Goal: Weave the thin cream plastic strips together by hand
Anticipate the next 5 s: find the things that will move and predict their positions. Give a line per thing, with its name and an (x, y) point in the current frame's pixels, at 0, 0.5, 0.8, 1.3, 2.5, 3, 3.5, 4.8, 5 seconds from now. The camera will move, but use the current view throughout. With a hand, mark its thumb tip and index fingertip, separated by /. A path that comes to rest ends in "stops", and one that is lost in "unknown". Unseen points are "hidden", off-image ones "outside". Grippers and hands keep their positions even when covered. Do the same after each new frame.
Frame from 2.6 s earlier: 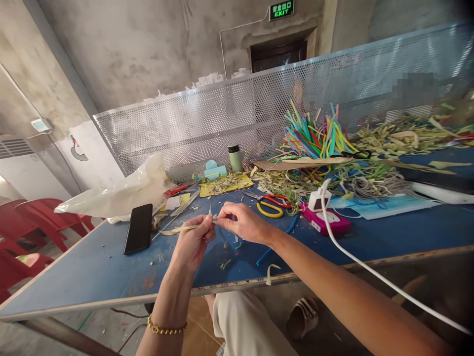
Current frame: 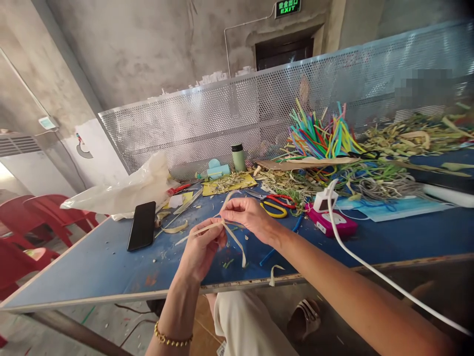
bunch of thin cream strips: (221, 221) (221, 219) (222, 220) (228, 198) (236, 211) (232, 198) (230, 197) (237, 205) (235, 203)
left hand: (225, 224)/(225, 229) (225, 221)/(225, 233) (227, 221)/(226, 230) (229, 201)/(231, 204) (237, 214)/(235, 218) (235, 198)/(234, 202) (234, 196)/(231, 202) (244, 211)/(241, 216) (239, 205)/(238, 206)
right hand: (219, 215)/(223, 217) (218, 216)/(224, 218) (219, 212)/(224, 217) (230, 198)/(235, 206) (235, 207)/(232, 210) (235, 202)/(239, 209) (235, 196)/(240, 205) (233, 194)/(232, 199) (245, 184)/(244, 193)

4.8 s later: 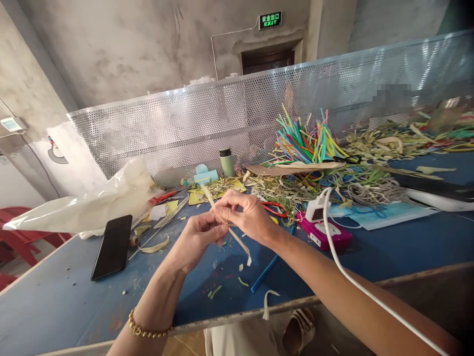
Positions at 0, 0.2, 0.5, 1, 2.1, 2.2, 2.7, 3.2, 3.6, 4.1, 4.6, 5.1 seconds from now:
bunch of thin cream strips: (222, 220) (220, 216) (221, 216) (227, 219) (219, 217) (219, 217) (218, 218) (216, 217) (215, 215) (224, 220) (224, 220) (211, 228)
left hand: (231, 226)/(227, 232) (224, 219)/(224, 219) (224, 218)/(224, 219) (229, 222)/(229, 227) (225, 217)/(224, 222) (225, 217)/(224, 223) (224, 219)/(224, 223) (222, 218)/(223, 222) (222, 215)/(222, 221) (229, 224)/(229, 228) (230, 221)/(228, 227) (218, 229)/(218, 234)
right hand: (217, 207)/(216, 212) (231, 194)/(230, 204) (230, 197)/(232, 207) (227, 208)/(226, 211) (223, 211)/(221, 217) (221, 214)/(220, 219) (222, 216)/(222, 218) (222, 217)/(214, 214) (228, 211)/(214, 209) (222, 215)/(223, 220) (225, 213)/(225, 219) (214, 225)/(210, 230)

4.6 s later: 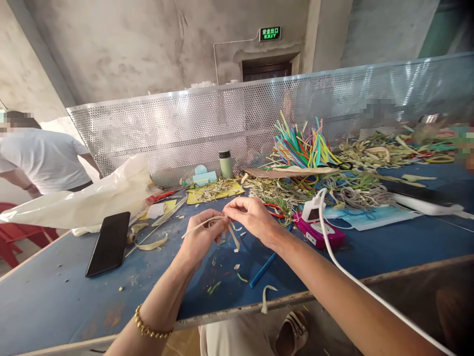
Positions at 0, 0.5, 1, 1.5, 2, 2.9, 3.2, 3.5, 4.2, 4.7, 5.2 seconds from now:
bunch of thin cream strips: (225, 218) (212, 225) (218, 213) (221, 213) (219, 216) (215, 212) (215, 215) (221, 216) (224, 216) (218, 215) (215, 215)
left hand: (231, 218)/(228, 224) (218, 227)/(218, 231) (221, 212)/(221, 219) (227, 215)/(227, 221) (224, 212)/(222, 225) (219, 209)/(216, 217) (220, 210)/(218, 221) (228, 218)/(224, 227) (228, 225)/(224, 232) (218, 219)/(216, 226) (221, 220)/(218, 230)
right hand: (226, 210)/(225, 217) (215, 221)/(212, 226) (227, 219)/(220, 213) (227, 211)/(226, 217) (229, 210)/(224, 208) (222, 219)/(223, 222) (222, 217)/(218, 218) (228, 207)/(225, 209) (224, 210)/(223, 210) (234, 213)/(229, 215) (229, 230)/(214, 215)

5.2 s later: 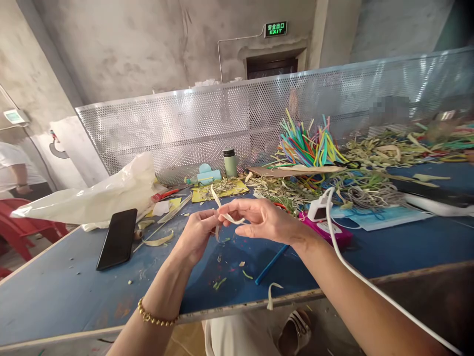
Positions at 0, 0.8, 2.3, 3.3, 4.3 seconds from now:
bunch of thin cream strips: (221, 213) (227, 212) (233, 228) (225, 211) (225, 215)
left hand: (227, 218)/(224, 228) (232, 216)/(226, 231) (235, 233)/(226, 244) (231, 215)/(226, 227) (224, 208)/(218, 213)
right hand: (236, 228)/(221, 213) (228, 208)/(227, 213) (227, 217)/(227, 221) (223, 210)/(231, 214) (226, 209)/(228, 213)

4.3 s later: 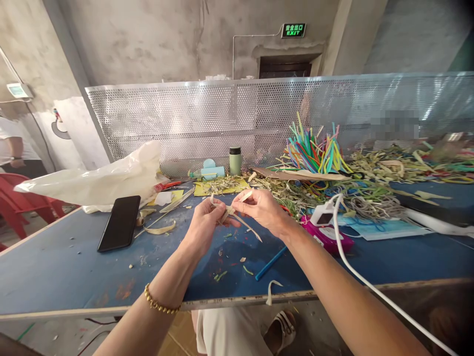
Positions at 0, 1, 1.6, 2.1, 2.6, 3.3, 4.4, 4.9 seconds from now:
bunch of thin cream strips: (231, 211) (232, 208) (231, 208) (225, 202) (223, 203) (224, 205) (235, 207) (230, 208)
left hand: (231, 204)/(224, 208) (238, 206)/(233, 210) (237, 207)/(232, 211) (229, 201)/(228, 203) (226, 198)/(225, 201) (229, 200)/(225, 202) (241, 212)/(239, 211) (236, 209)/(231, 208)
right hand: (232, 205)/(234, 209) (234, 201)/(240, 209) (241, 193)/(241, 199) (229, 208)/(233, 219) (231, 213)/(236, 220) (230, 200)/(234, 207) (235, 197)/(238, 203) (234, 206)/(236, 213)

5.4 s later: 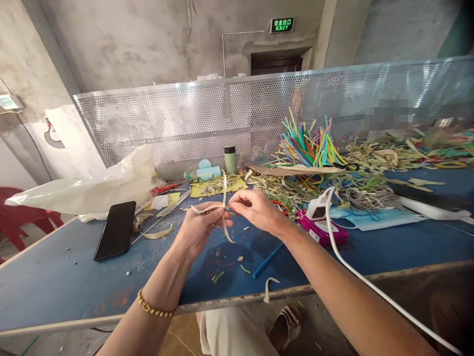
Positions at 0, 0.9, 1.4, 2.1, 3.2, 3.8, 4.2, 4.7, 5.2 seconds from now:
left hand: (229, 210)/(226, 210) (236, 216)/(235, 220) (233, 214)/(231, 219) (232, 212)/(230, 220) (226, 206)/(223, 206) (227, 205)/(226, 206) (225, 204)/(224, 209) (222, 204)/(222, 210) (220, 203)/(218, 210)
right hand: (232, 202)/(233, 208) (224, 209)/(224, 209) (228, 200)/(224, 205) (232, 202)/(234, 208) (224, 208)/(228, 219) stops

